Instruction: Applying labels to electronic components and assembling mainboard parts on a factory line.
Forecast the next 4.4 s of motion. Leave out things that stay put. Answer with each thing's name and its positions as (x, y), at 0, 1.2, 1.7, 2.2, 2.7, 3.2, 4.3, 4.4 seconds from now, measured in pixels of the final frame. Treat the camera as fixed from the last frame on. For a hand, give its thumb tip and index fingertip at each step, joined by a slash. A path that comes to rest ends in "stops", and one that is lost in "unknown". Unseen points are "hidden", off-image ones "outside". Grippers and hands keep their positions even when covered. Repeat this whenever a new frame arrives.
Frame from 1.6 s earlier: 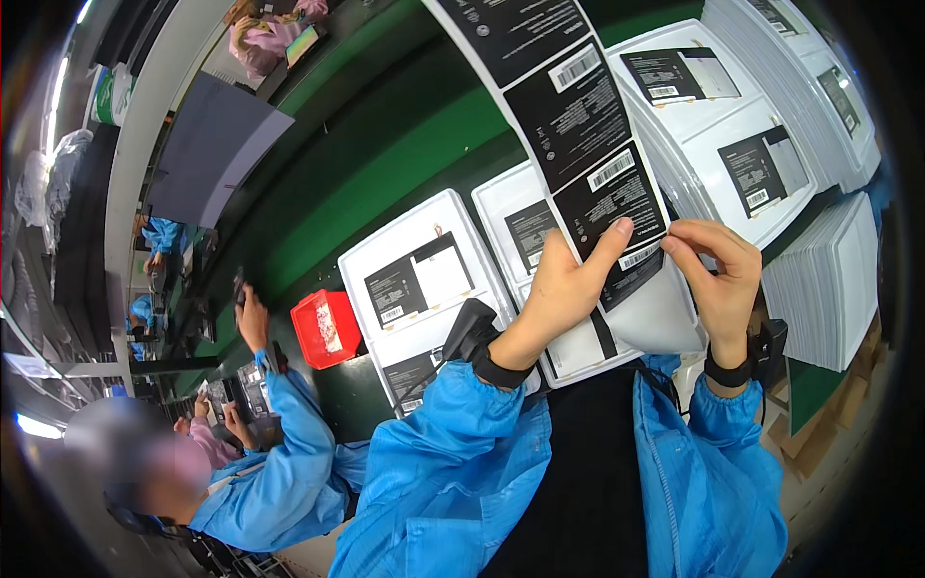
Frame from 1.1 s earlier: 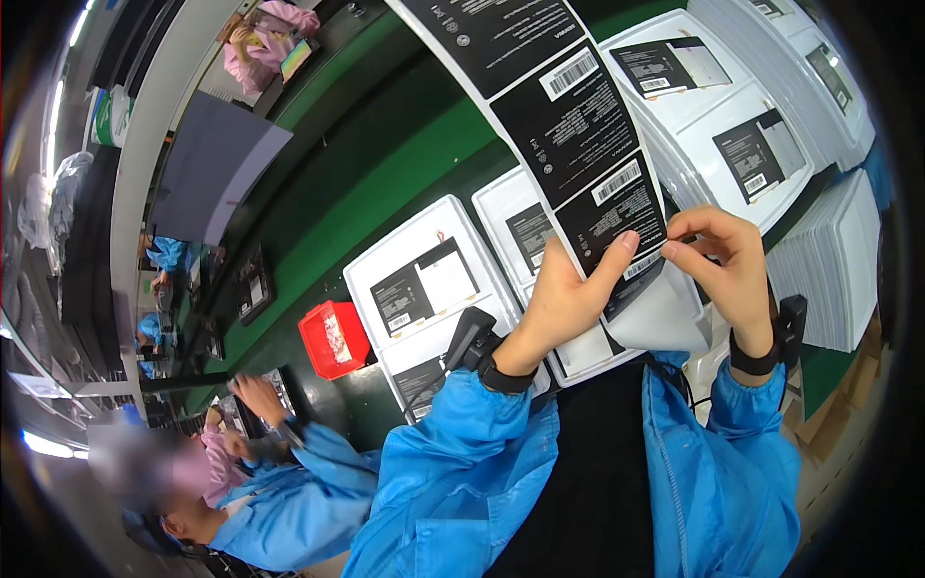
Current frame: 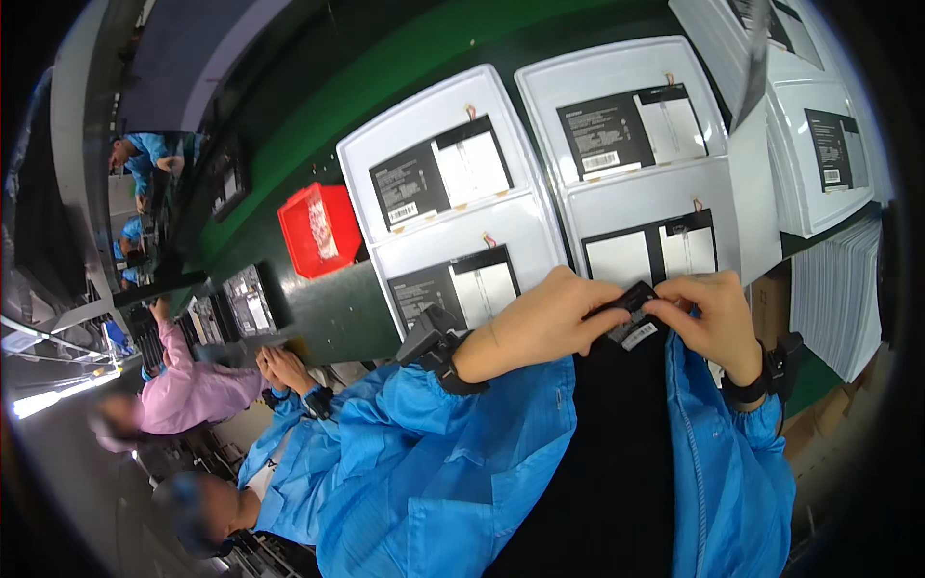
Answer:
long strip of black labels on white backing: (752, 87) (752, 87) (752, 87) (796, 60) (792, 36) (749, 94) (714, 100) (713, 100)
black barcode label: (633, 318) (627, 270) (632, 277) (557, 244) (446, 279) (458, 282) stops
black barcode label: hidden hidden hidden hidden hidden (774, 194) (776, 274) (776, 273)
black barcode label: hidden hidden hidden hidden hidden (755, 97) (756, 212) (756, 211)
black barcode label: hidden hidden hidden hidden hidden outside (730, 110) (729, 110)
white tray with two batteries: (636, 181) (636, 181) (644, 185) (539, 189) (459, 219) (454, 221) (450, 207) (450, 207)
left hand: (622, 312)/(628, 306) (603, 316)/(599, 285) (574, 291)/(567, 265) (458, 236)/(434, 206) (383, 263)/(377, 257) (378, 274)/(378, 274) (779, 237)/(780, 216) (779, 235)/(780, 214)
right hand: (655, 315)/(657, 291) (666, 273)/(667, 266) (670, 327)/(669, 316) (773, 313)/(782, 291) (783, 156)/(791, 114) (779, 237)/(783, 240) (791, 266)/(803, 257) (791, 266)/(803, 258)

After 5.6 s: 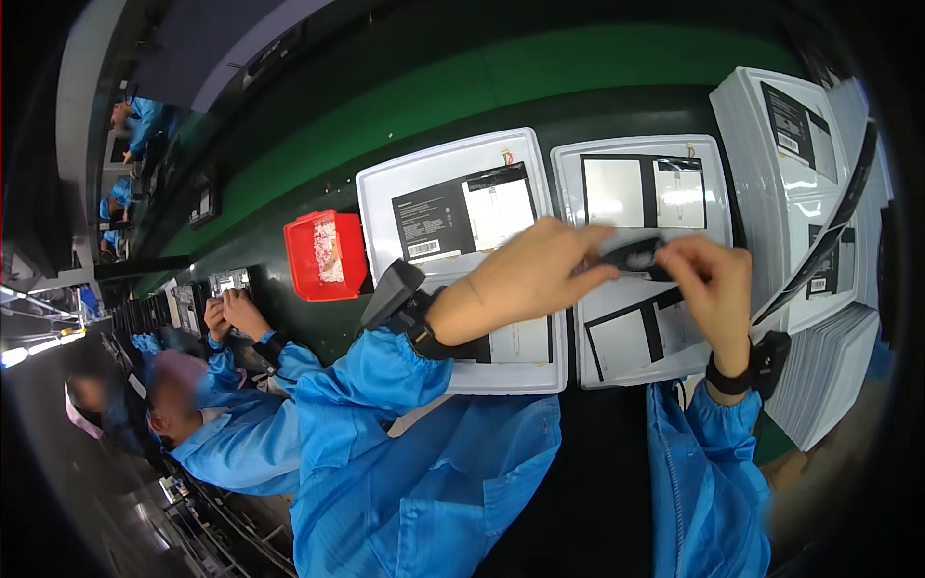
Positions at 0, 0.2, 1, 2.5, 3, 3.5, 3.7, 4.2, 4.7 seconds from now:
long strip of black labels on white backing: (841, 217) (841, 217) (841, 217) (766, 137) (753, 138) (789, 238) stops
black barcode label: (632, 257) (627, 188) stops
black barcode label: hidden hidden hidden (766, 355) (755, 373) (676, 348) (638, 396) (620, 341) (621, 341)
black barcode label: hidden hidden hidden (770, 246) (759, 216) hidden hidden hidden hidden
left hand: (608, 274)/(602, 259) (586, 222)/(580, 195) (583, 215)/(591, 188) (778, 310)/(786, 285) (761, 249)/(761, 252) (667, 345)/(668, 353) (628, 395)/(628, 386) (574, 381)/(579, 355) (583, 383)/(589, 354)
right hand: (666, 254)/(668, 244) (662, 194)/(662, 197) (656, 190)/(658, 194) (785, 311)/(798, 297) (776, 368)/(791, 370) (718, 366)/(724, 356) (665, 378)/(666, 371) (652, 329)/(652, 327) (651, 328)/(654, 325)

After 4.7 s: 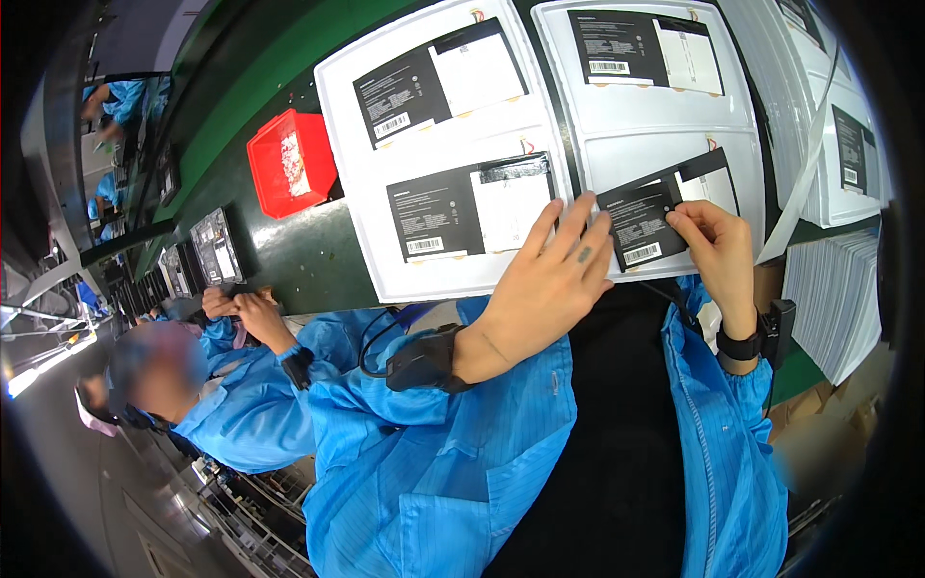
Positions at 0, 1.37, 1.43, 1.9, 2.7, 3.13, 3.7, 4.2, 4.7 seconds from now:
long strip of black labels on white backing: (821, 108) (821, 108) (821, 108) (821, 108) (821, 108) (821, 108) hidden (797, 21) hidden
black barcode label: (617, 49) (633, 45) (636, 36) outside (381, 73) stops
black barcode label: (643, 224) (659, 235) (664, 232) (609, 188) (431, 231) (442, 229) stops
black barcode label: hidden hidden hidden hidden hidden hidden (862, 195) (851, 231) (869, 243)
black barcode label: hidden hidden hidden hidden hidden hidden (805, 59) (805, 136) (812, 138)
white tray with two batteries: (656, 134) (685, 140) (690, 133) (646, 93) (441, 150) (440, 146) (437, 132) stops
left hand: (601, 285)/(605, 246) (619, 322)/(639, 303) (621, 321)/(644, 301) (584, 299)/(604, 277) (434, 303)/(408, 296) (462, 269)/(437, 264) unknown
right hand: (675, 217)/(676, 216) (794, 216)/(797, 197) (798, 215)/(802, 196) (770, 177)/(774, 158) (567, 216)/(572, 178) (855, 223)/(869, 188) (805, 238)/(812, 220) (834, 214)/(840, 200) (852, 224)/(861, 227)

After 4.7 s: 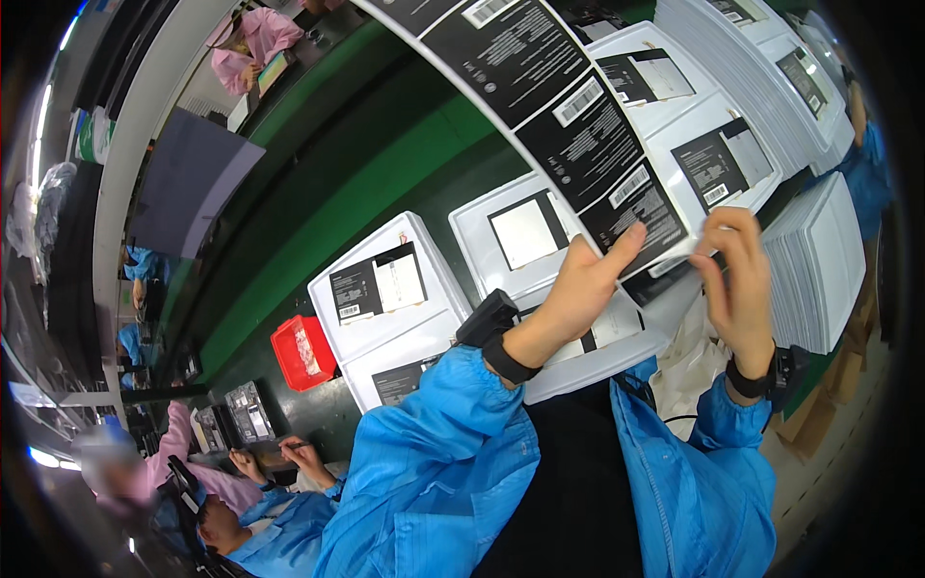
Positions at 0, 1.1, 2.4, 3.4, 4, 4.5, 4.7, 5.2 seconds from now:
long strip of black labels on white backing: (578, 144) (565, 119) (565, 119) (607, 107) (529, 91) (531, 90) (575, 85) (612, 134)
black barcode label: (658, 282) (517, 227) (509, 223) (503, 230) stops
black barcode label: (632, 217) hidden hidden hidden (624, 259) (694, 300) (667, 287) (565, 374)
left hand: (639, 225)/(648, 211) (502, 259)/(495, 237) (495, 262)/(507, 237) (616, 269)/(581, 177) (602, 189)/(623, 163) (585, 161)/(599, 154) (609, 236)/(609, 198) (554, 373)/(562, 360)
right hand: (702, 249)/(709, 246) (565, 219)/(569, 221) (557, 219)/(562, 219) (682, 185)/(688, 148) (667, 210)/(668, 190) (711, 276)/(733, 270) (735, 302)/(745, 301) (593, 353)/(591, 345)

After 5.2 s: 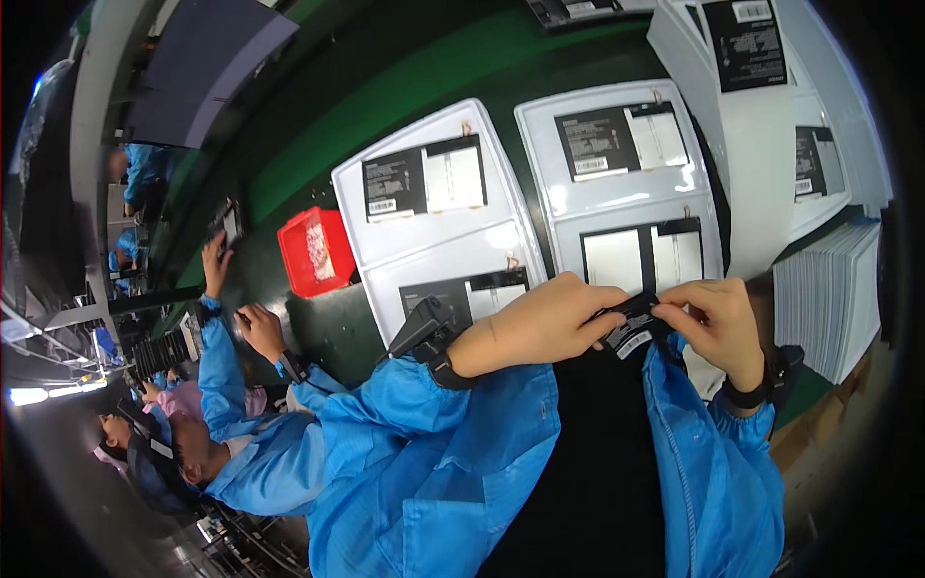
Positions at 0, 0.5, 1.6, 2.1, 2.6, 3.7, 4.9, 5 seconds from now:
black barcode label: (597, 143) (597, 143) (597, 143) (602, 136) (607, 135) (522, 125) (419, 185) (420, 184)
black barcode label: (632, 327) (621, 266) (617, 265) (615, 264) (635, 261) (581, 255) (433, 292) (435, 291)
white tray with two batteries: (624, 205) (624, 205) (624, 205) (629, 208) (637, 216) (570, 198) (450, 243) (452, 242)
left hand: (623, 323)/(629, 308) (582, 304)/(570, 288) (631, 325)/(647, 263) (557, 270)/(529, 242) (609, 260)/(596, 235) (551, 264)/(524, 230) (384, 287)/(373, 272) (383, 285)/(374, 270)
right hand: (665, 310)/(664, 300) (650, 263)/(649, 265) (652, 337)/(658, 319) (657, 343)/(660, 332) (623, 336)/(639, 263) (582, 352)/(584, 266) (546, 262)/(539, 211) (545, 260)/(538, 209)

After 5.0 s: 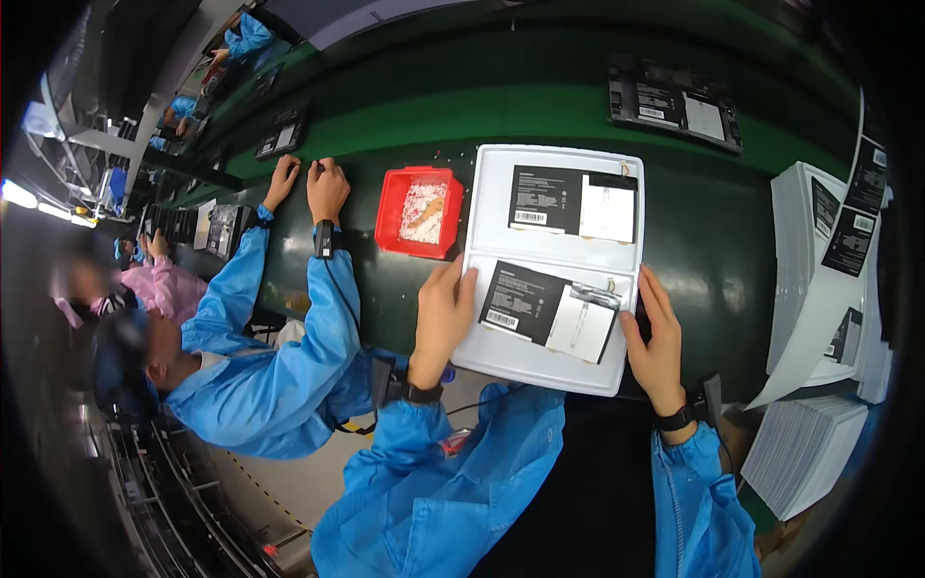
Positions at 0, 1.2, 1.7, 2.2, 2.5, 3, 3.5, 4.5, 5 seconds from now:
black barcode label: (546, 199) (612, 306) (829, 406) (844, 246) (810, 201) (796, 202) (835, 225) (852, 233) hidden
black barcode label: (522, 301) (644, 410) (782, 526) (838, 347) (815, 284) (798, 286) (820, 297) (846, 315) hidden
white tray with two batteries: (549, 264) (654, 353) (845, 439) (856, 306) (827, 261) (812, 262) (837, 274) (854, 270) (854, 270)
stack of white battery trays: (549, 272) (638, 349) (838, 433) (847, 306) (817, 264) (803, 265) (824, 270) (842, 270) (842, 270)
left hand: (470, 272)/(464, 255) (592, 235)/(561, 251) unknown
right hand: (630, 317)/(643, 272) (687, 447)/(712, 414) (774, 561)/(792, 519) (847, 411)/(853, 391) (845, 351)/(847, 338) unknown

